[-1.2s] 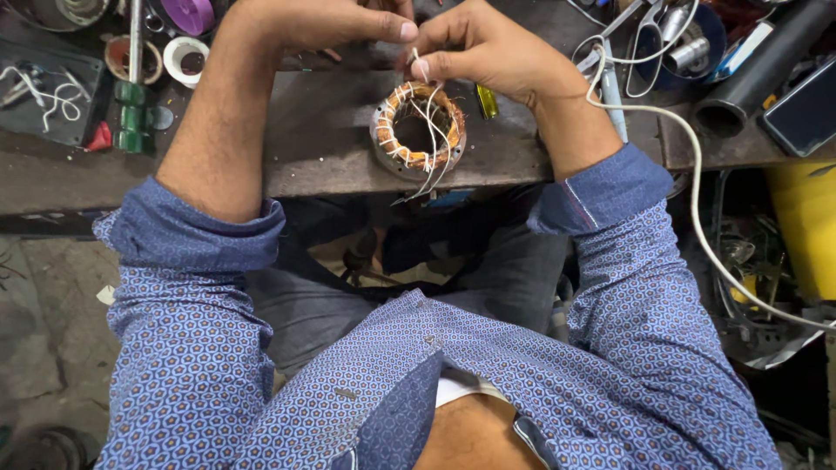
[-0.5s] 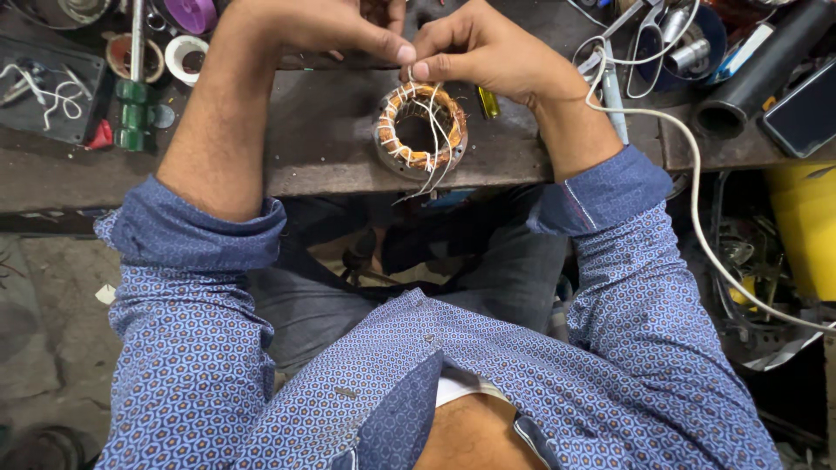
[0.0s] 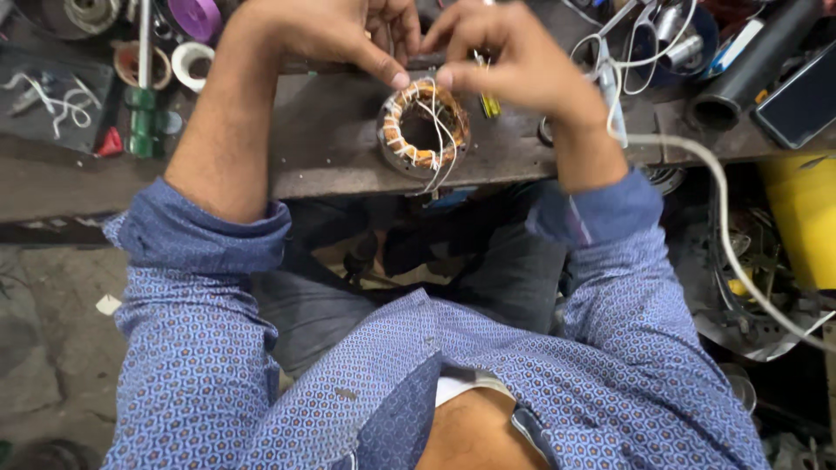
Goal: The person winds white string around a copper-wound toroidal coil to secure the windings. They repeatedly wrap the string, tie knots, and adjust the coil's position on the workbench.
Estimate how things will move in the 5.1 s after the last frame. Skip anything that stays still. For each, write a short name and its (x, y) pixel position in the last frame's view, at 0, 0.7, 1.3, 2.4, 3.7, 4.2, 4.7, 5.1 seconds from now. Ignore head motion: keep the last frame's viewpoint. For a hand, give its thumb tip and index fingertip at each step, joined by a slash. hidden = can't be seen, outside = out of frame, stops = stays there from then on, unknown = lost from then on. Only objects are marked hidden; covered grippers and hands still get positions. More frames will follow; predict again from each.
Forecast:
copper-wound toroidal coil: (423, 129) (422, 113) (418, 120) (425, 118) (424, 128) (430, 130) (418, 134) (412, 152)
white binding string: (417, 85) (411, 66) (408, 74) (422, 79) (429, 85) (433, 88) (425, 92) (414, 112)
left hand: (404, 91)/(413, 60) (406, 64)/(413, 65) (412, 72)/(413, 73) (424, 73)/(435, 57) (427, 79)/(429, 67) (420, 82)/(423, 83) (411, 93)/(417, 80) (412, 103)/(396, 85)
right hand: (441, 88)/(450, 81) (433, 112)/(452, 101) (442, 117)/(429, 102) (462, 91)/(467, 77) (445, 129)/(449, 118) (446, 126)/(451, 121) (435, 135)/(439, 134) (426, 145)/(427, 143)

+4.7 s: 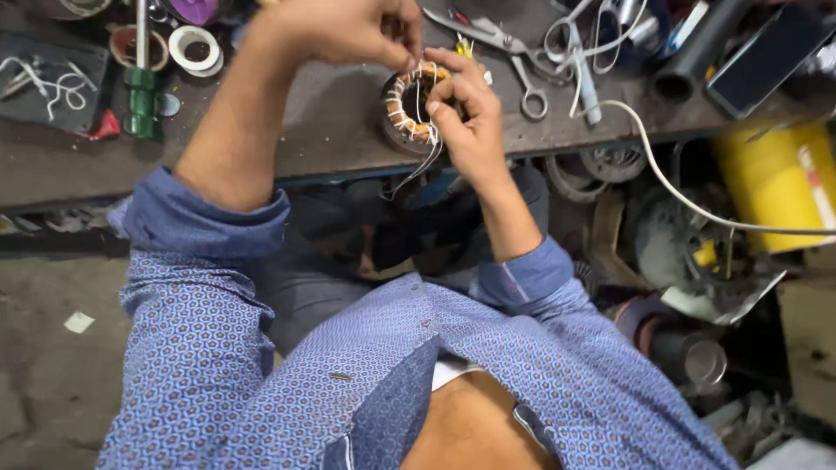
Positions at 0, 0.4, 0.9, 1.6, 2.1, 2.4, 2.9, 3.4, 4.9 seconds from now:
copper-wound toroidal coil: (418, 107) (413, 122) (410, 116) (403, 113) (409, 116) (403, 117) (411, 119) (408, 117) (408, 105)
white binding string: (423, 69) (415, 86) (420, 68) (410, 61) (400, 68) (398, 60) (401, 74) (415, 97) (425, 207)
left hand: (410, 70)/(414, 59) (413, 77)/(397, 61) (412, 60)/(399, 56) (407, 47)/(402, 34) (384, 56)/(384, 45) (386, 36)/(386, 37) (404, 66)/(398, 57) (422, 143)/(391, 50) (430, 267)/(431, 282)
right hand: (434, 108)/(437, 108) (425, 118)/(426, 117) (431, 102)/(427, 98) (417, 103)/(417, 104) (429, 102)/(430, 102) (421, 113)/(427, 114) (444, 119)/(443, 119) (489, 135)/(483, 132) (448, 119)/(456, 95)

